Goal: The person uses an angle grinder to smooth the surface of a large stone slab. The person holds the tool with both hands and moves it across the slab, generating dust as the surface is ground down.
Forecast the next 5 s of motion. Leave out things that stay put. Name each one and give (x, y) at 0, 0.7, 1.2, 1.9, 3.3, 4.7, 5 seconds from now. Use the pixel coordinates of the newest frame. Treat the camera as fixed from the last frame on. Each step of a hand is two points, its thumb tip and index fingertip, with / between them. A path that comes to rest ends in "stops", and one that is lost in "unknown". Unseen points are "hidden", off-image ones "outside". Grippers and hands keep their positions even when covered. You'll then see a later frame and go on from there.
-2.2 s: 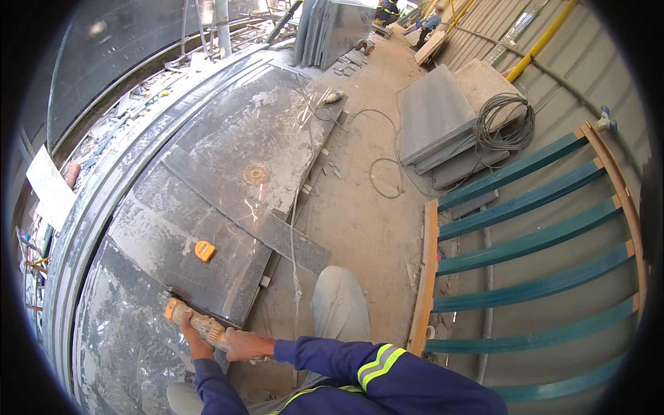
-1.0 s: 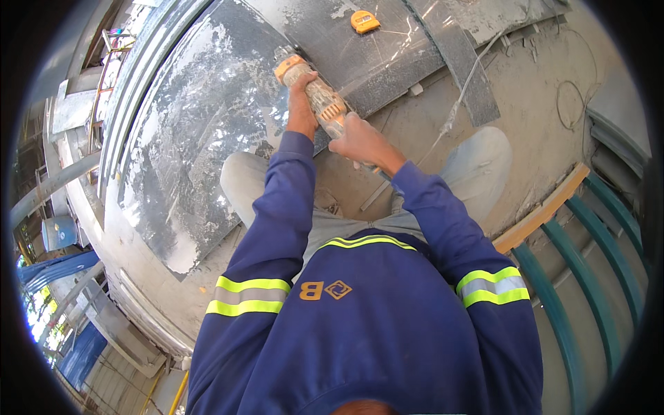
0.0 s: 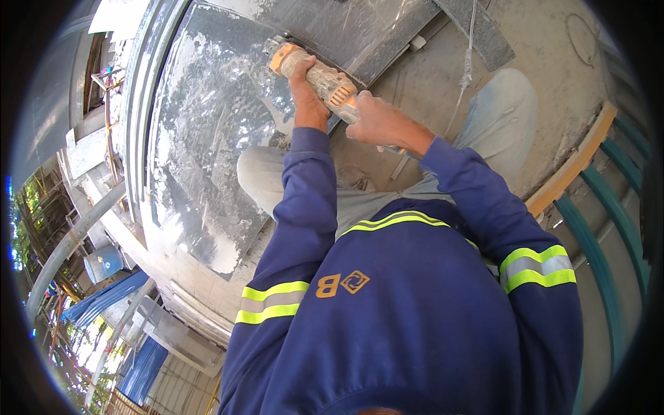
orange and gray angle grinder: (316, 77) (320, 78) (316, 78) (319, 79) (323, 83) (304, 91) (316, 94)
left hand: (310, 59)/(316, 60) (310, 60)/(317, 61) (308, 59)/(313, 60) (311, 61)/(315, 61) (317, 64)/(320, 64) (301, 78)/(307, 74) (313, 84)/(317, 81)

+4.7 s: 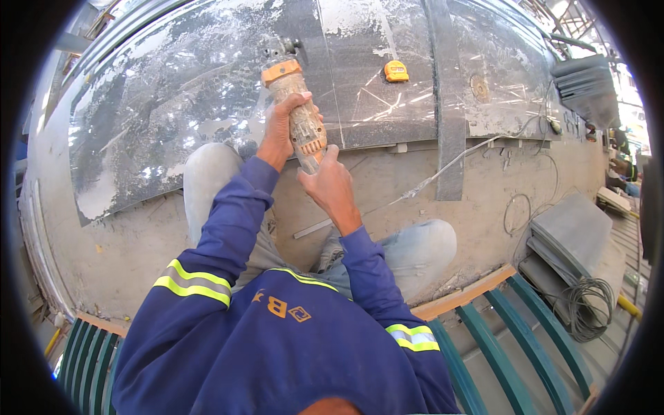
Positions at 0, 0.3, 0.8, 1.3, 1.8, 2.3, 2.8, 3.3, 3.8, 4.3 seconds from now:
orange and gray angle grinder: (297, 107) (303, 117) (278, 118) (283, 115) (300, 111) (319, 87) (316, 87) (315, 88) (318, 96) (320, 106)
left hand: (309, 96)/(311, 98) (314, 108)/(313, 110) (287, 103)/(286, 103) (295, 104)/(290, 103) (312, 101)/(312, 103) (327, 77)/(327, 79) (325, 76)/(324, 79) (323, 77)/(322, 79) (327, 84)/(326, 88) (327, 93)/(326, 94)
right hand: (305, 171)/(328, 158) (302, 180)/(326, 166) (285, 179)/(303, 165) (287, 179)/(301, 164) (300, 168)/(316, 159) (309, 139)/(323, 131) (308, 139)/(323, 133) (306, 140)/(320, 133) (310, 149)/(322, 143) (312, 160)/(323, 154)

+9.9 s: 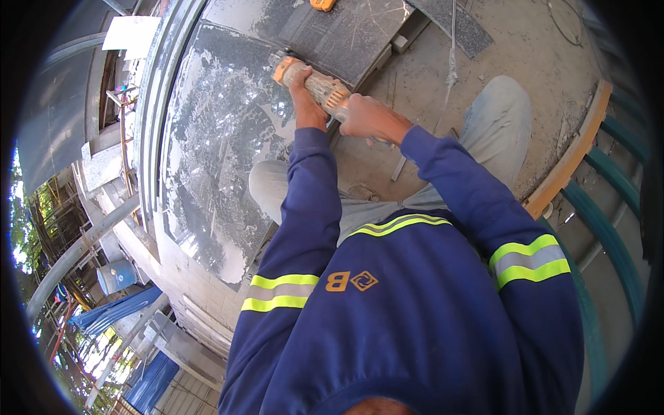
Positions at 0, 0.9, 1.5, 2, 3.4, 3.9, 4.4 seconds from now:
right hand: (352, 128)/(359, 122) (353, 127)/(362, 120) (354, 131)/(362, 123) (357, 132)/(366, 126) (357, 134)/(363, 126) stops

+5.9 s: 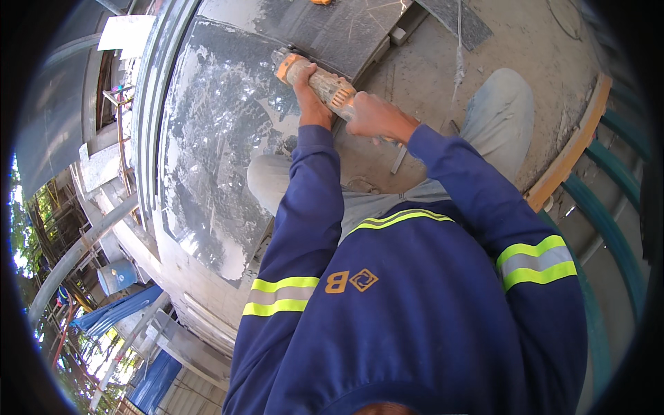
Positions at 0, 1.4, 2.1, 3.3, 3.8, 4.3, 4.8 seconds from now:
left hand: (312, 66)/(317, 67) (313, 66)/(317, 67) (318, 70)/(324, 71) (322, 72)/(329, 75) (325, 71)/(331, 75) (320, 70)/(327, 73) (316, 69)/(322, 72)

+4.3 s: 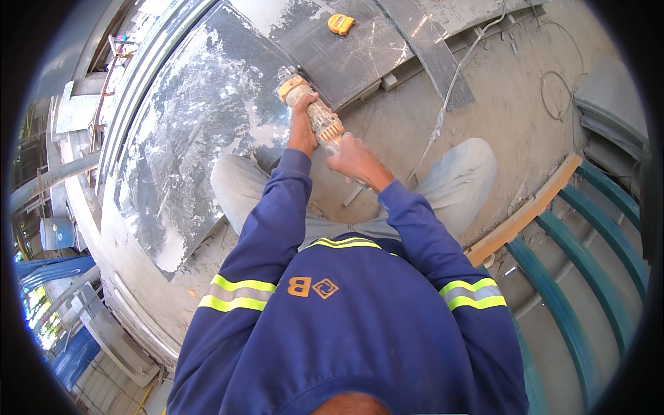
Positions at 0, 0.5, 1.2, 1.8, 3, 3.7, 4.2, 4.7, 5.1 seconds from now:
left hand: (315, 94)/(320, 98) (313, 92)/(316, 95) (314, 95)/(317, 100) (313, 92)/(316, 96) (312, 91)/(317, 97) (312, 92)/(315, 96) (312, 92)/(316, 96) (314, 104)/(318, 108) (313, 109)/(316, 114)

